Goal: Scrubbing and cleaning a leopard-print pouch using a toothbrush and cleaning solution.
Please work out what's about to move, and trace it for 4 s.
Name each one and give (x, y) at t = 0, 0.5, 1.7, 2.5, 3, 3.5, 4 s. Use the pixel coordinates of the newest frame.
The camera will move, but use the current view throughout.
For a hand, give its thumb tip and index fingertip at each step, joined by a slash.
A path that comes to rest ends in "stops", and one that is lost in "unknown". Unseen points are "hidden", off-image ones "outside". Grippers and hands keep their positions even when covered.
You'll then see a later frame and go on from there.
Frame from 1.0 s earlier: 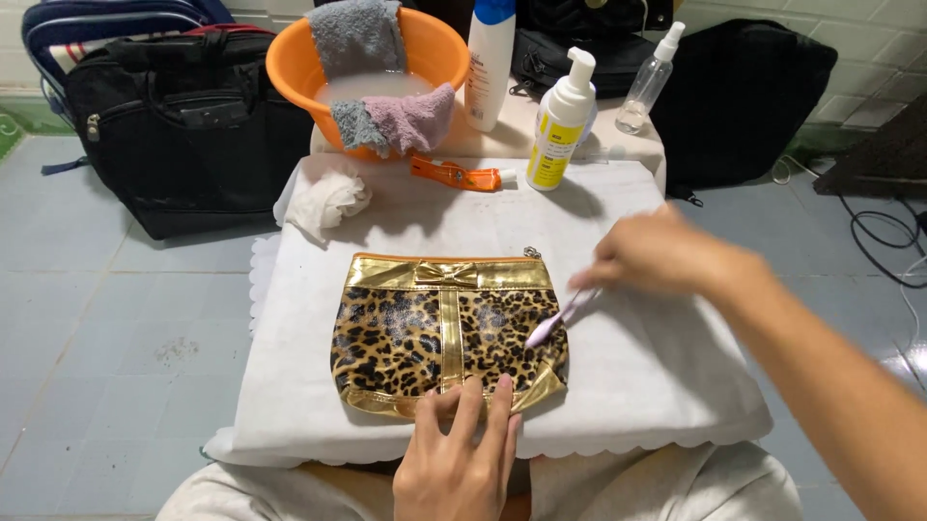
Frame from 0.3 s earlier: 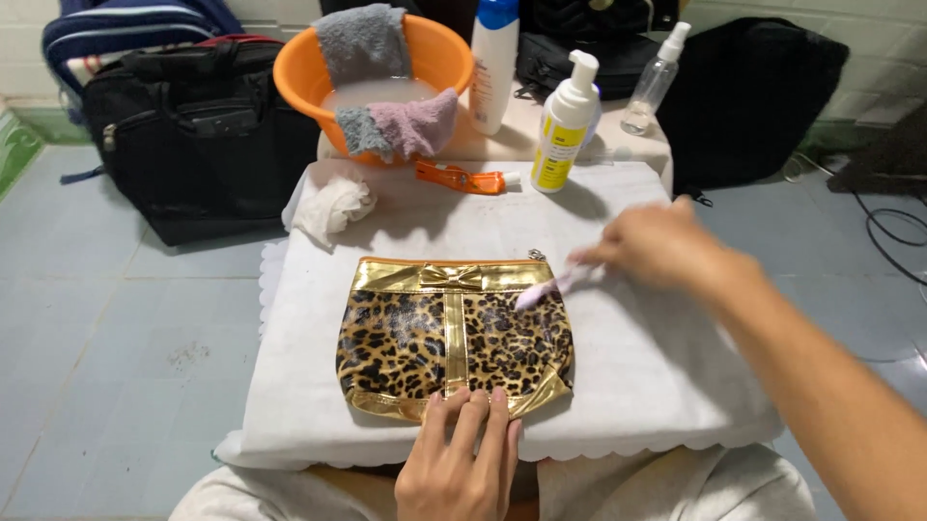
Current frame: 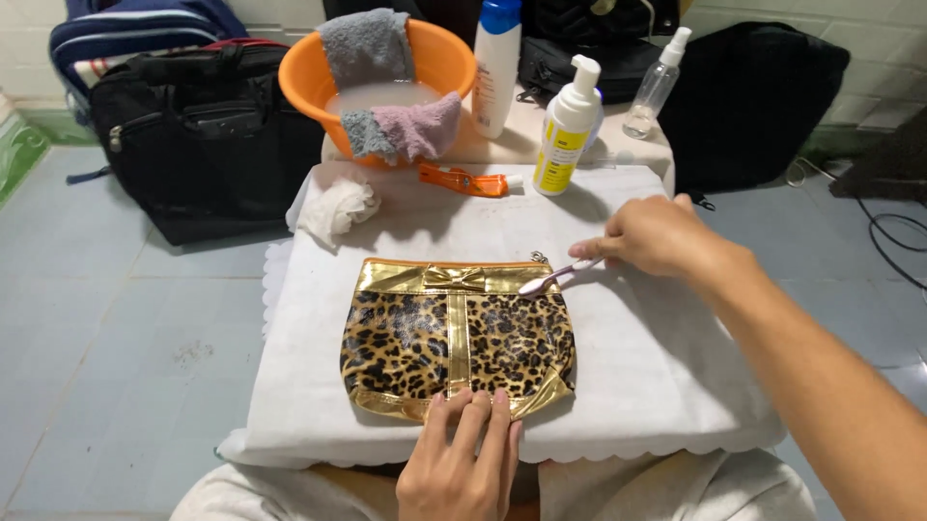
light purple toothbrush: (569, 269) (553, 273) (525, 330) (467, 368) (452, 361) (459, 373) (414, 447)
left hand: (514, 427)/(504, 400) (510, 426)/(503, 399) (505, 431)/(495, 400) (468, 431)/(444, 402) (398, 422)/(383, 390) (390, 425)/(377, 399) (387, 429)/(374, 397)
right hand: (575, 253)/(622, 271) (566, 259)/(619, 276) (561, 343)/(510, 341) (550, 389)/(482, 365) (511, 444)/(467, 364) (508, 438)/(476, 380) (459, 519)/(435, 476)

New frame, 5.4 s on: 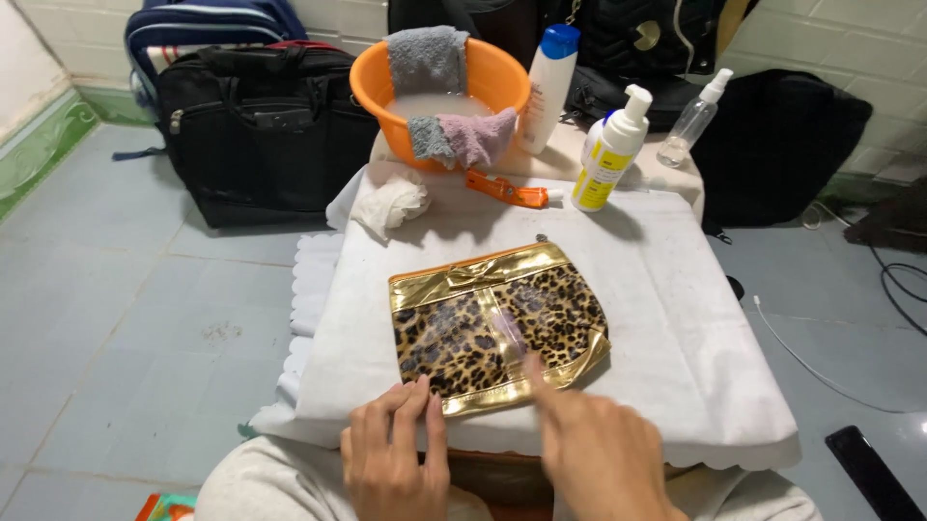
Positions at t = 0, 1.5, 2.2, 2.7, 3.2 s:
leopard-print pouch with gold trim: (497, 327) (504, 327) (513, 326) (511, 321) (563, 294)
light purple toothbrush: (521, 350) (611, 371) (619, 373) (648, 294) (672, 265)
left hand: (435, 405)/(427, 386) (566, 398)/(560, 367) (551, 408)/(553, 379) (554, 398)/(554, 377) (556, 323)/(552, 288)
right hand: (550, 407)/(532, 361) (629, 439)/(636, 426) (667, 448)/(644, 382) (675, 334)/(654, 309) (684, 297)/(674, 277)

